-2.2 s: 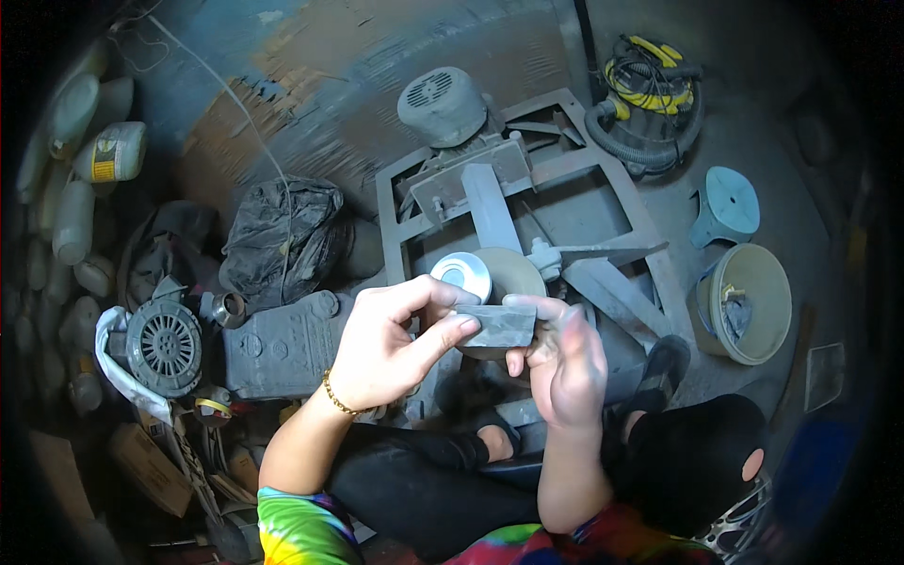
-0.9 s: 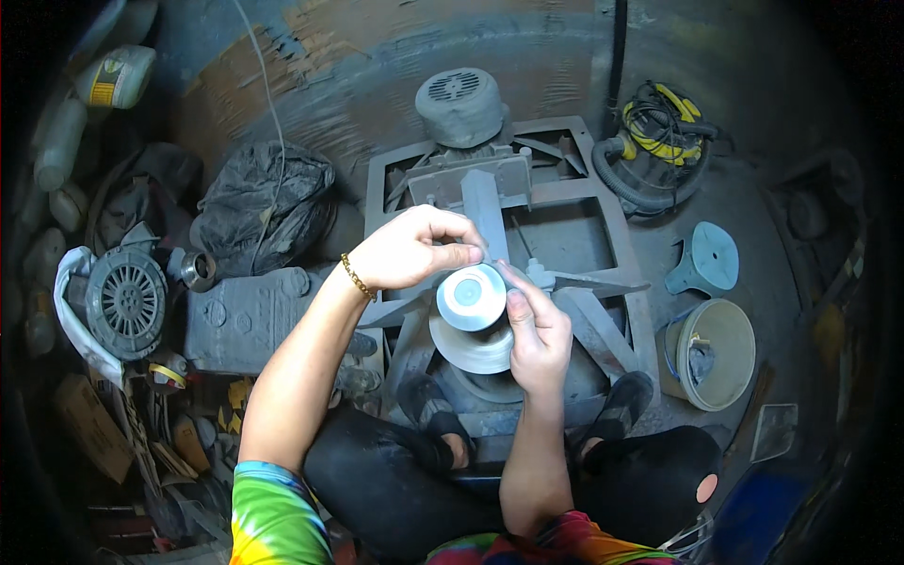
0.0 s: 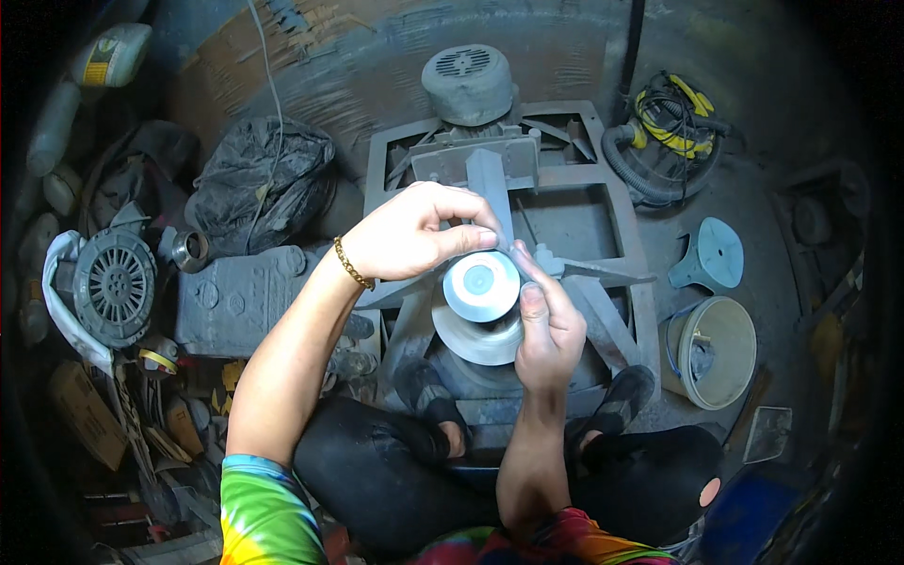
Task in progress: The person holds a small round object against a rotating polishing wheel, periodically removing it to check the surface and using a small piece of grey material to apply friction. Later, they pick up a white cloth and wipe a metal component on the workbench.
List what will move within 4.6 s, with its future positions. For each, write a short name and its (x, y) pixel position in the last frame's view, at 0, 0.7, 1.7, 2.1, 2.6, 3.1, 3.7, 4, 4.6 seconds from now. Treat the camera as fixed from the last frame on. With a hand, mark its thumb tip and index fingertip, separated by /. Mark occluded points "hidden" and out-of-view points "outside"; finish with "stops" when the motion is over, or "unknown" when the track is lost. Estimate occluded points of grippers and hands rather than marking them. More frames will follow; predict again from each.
small grey sandpaper piece: (510, 256) (512, 259) (515, 260) (519, 265) (592, 281) (511, 265) stops
left hand: (492, 244)/(494, 247) (498, 245)/(497, 244) (498, 246)/(498, 247) (503, 260)/(503, 253) (549, 291)/(533, 279) (481, 214)/(472, 215) (504, 221)/(497, 227) (513, 208)/(487, 246) (511, 209)/(492, 246)
right hand: (527, 283)/(516, 254) (523, 290)/(518, 259) (529, 289)/(522, 258) (532, 297)/(530, 262) (607, 302)/(603, 253) (519, 287)/(515, 253) stops

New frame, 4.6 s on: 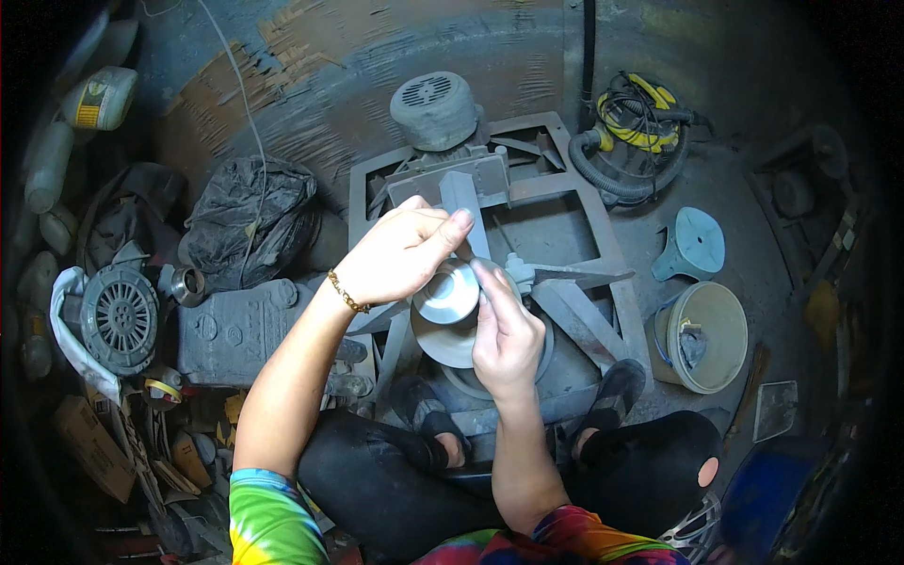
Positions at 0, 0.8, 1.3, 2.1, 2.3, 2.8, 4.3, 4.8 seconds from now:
small grey sandpaper piece: (473, 267) (513, 271) (481, 272) (470, 265) stops
left hand: (467, 222)/(457, 258) (499, 259)/(487, 251) (467, 258)/(466, 260) (453, 258)/(454, 258) stops
right hand: (486, 297)/(478, 265) (532, 285)/(548, 249) (489, 287)/(486, 264) (484, 288)/(479, 263) stops

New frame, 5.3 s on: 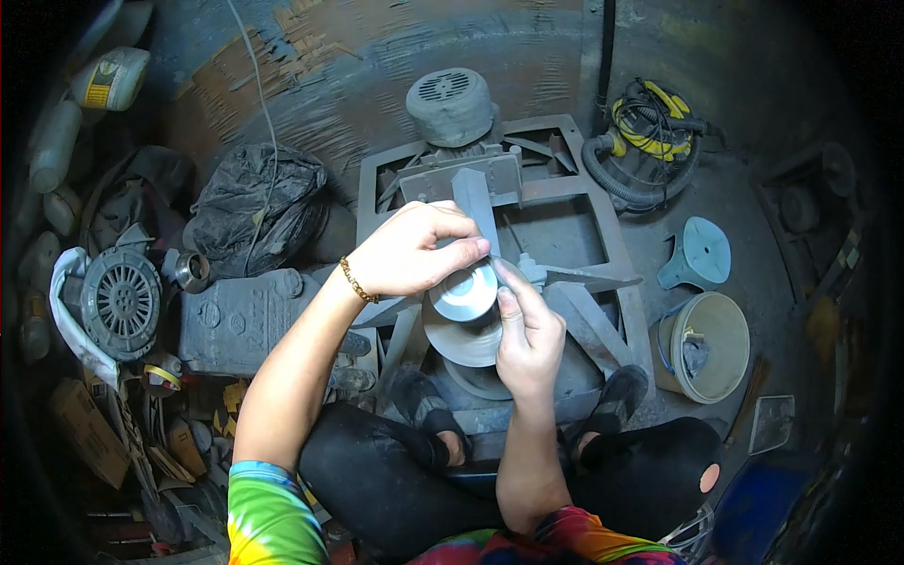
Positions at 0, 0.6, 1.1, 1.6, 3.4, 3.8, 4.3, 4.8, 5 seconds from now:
small grey sandpaper piece: (493, 266) (482, 273) (470, 280) (483, 273) (475, 336) (466, 321) stops
left hand: (481, 251)/(470, 254) (466, 264)/(464, 262) (452, 275)/(455, 268) (461, 264)/(472, 257) (467, 344)/(439, 341) (452, 325)/(428, 330) stops
right hand: (504, 290)/(498, 265) (498, 301)/(485, 266) (492, 304)/(474, 274) (503, 294)/(490, 265) (480, 332)/(473, 330) (475, 306)/(470, 316) (470, 312)/(471, 324) stops

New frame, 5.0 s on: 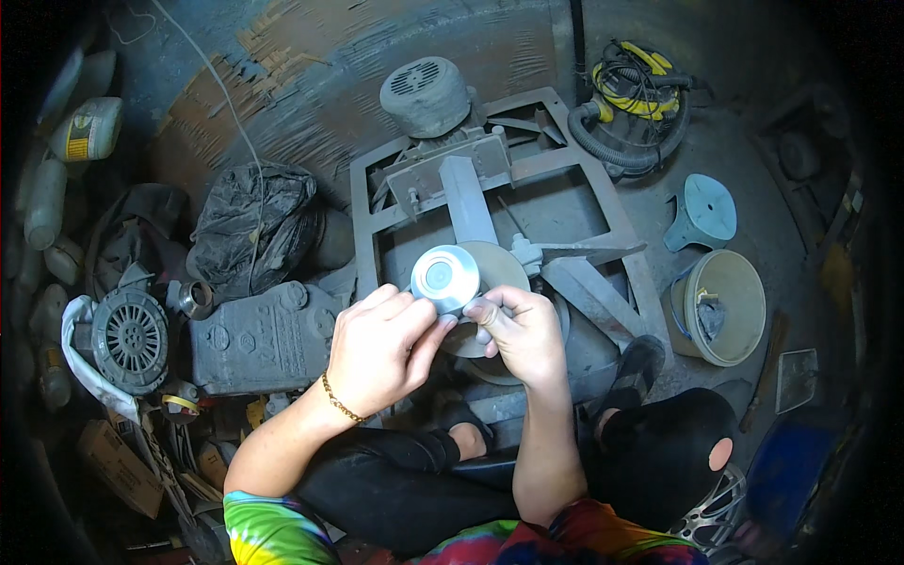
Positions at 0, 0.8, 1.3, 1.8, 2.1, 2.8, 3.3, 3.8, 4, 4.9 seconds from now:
small grey sandpaper piece: (460, 314) (453, 316) (452, 304) (455, 304) (460, 305) (471, 303) (514, 294) (510, 243) (492, 271) (477, 240)
left hand: (444, 323)/(418, 334) (442, 316)/(410, 326) (440, 306)/(407, 318) (446, 308)/(412, 316) (449, 310)/(417, 317) (456, 319)/(427, 327) (495, 338)/(489, 294) (438, 208)/(437, 207) (431, 207)/(431, 210) (436, 237)/(463, 226)
right hand: (463, 301)/(469, 316) (458, 304)/(473, 322) (456, 293)/(495, 280) (462, 287)/(492, 274) (468, 291)/(495, 275) (489, 292)/(515, 284) (533, 305)/(526, 283) (523, 275)/(513, 228) (513, 299)/(486, 248) (516, 295)/(483, 243)

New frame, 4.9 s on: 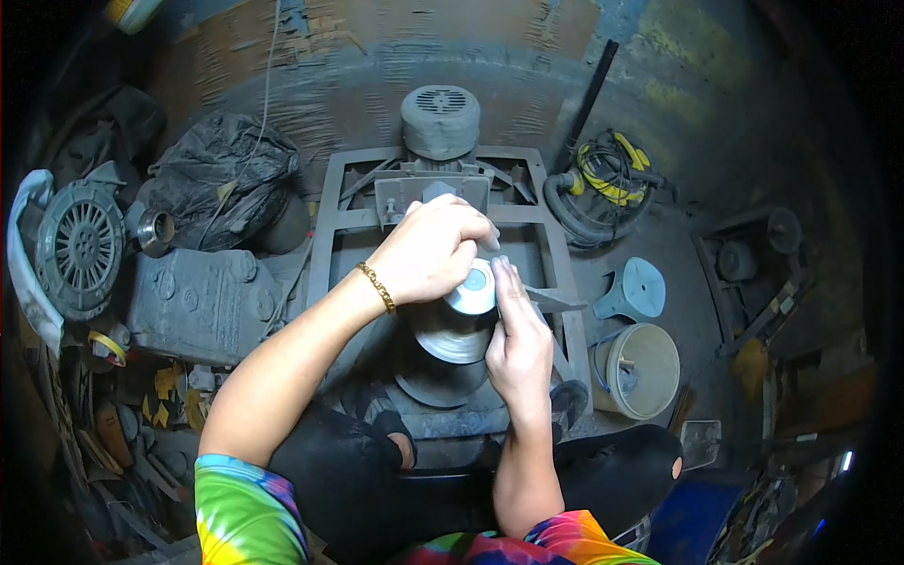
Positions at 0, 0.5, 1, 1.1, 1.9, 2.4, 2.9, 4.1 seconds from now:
small grey sandpaper piece: (493, 260) (497, 259) (498, 261) (496, 260) (494, 259) (493, 258) (495, 256) (537, 254)
left hand: (462, 247)/(482, 246) (464, 251)/(489, 253) (468, 251)/(489, 254) (469, 252)/(488, 254) (465, 250)/(479, 248) (463, 251)/(476, 248) (468, 247)/(486, 248) (512, 239)/(512, 234)
right hand: (509, 314)/(498, 264) (509, 311)/(499, 261) (506, 313)/(500, 261) (505, 312)/(500, 261) (503, 302)/(500, 257) (500, 303)/(498, 261) (509, 307)/(501, 260) (539, 272)/(540, 234)

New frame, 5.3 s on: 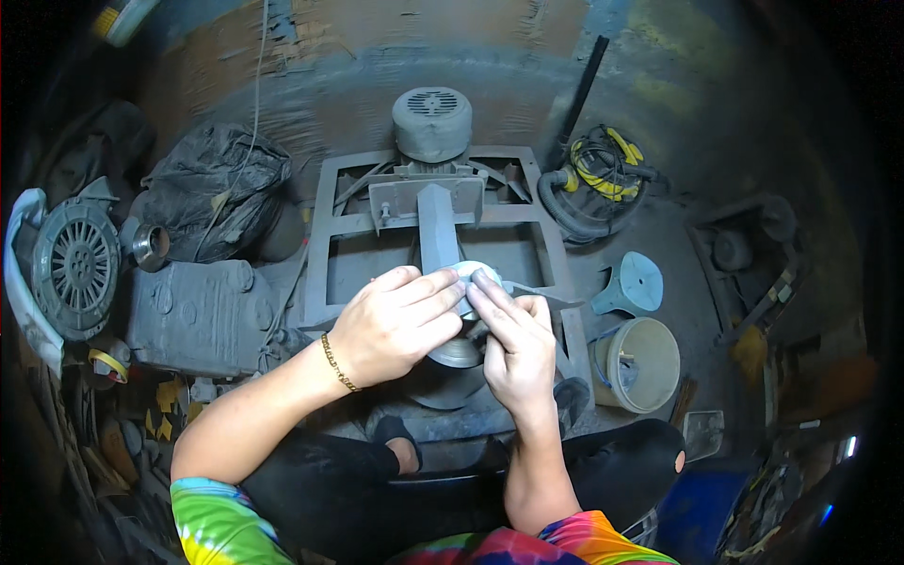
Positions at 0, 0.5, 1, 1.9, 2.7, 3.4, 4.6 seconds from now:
small grey sandpaper piece: (468, 294) (475, 297) (480, 295) (487, 302) (491, 306) (512, 265) (459, 271)
left hand: (438, 327)/(448, 313) (450, 331)/(454, 321) (450, 340)/(454, 329) (460, 342)/(462, 334) (464, 347)/(469, 332) (497, 248)/(497, 245) (452, 271)/(445, 266)
right hand: (495, 323)/(472, 292) (498, 327)/(480, 295) (490, 336)/(481, 300) (483, 342)/(485, 306) (487, 341)/(486, 311) (531, 259)/(522, 252) (466, 273)/(489, 265)

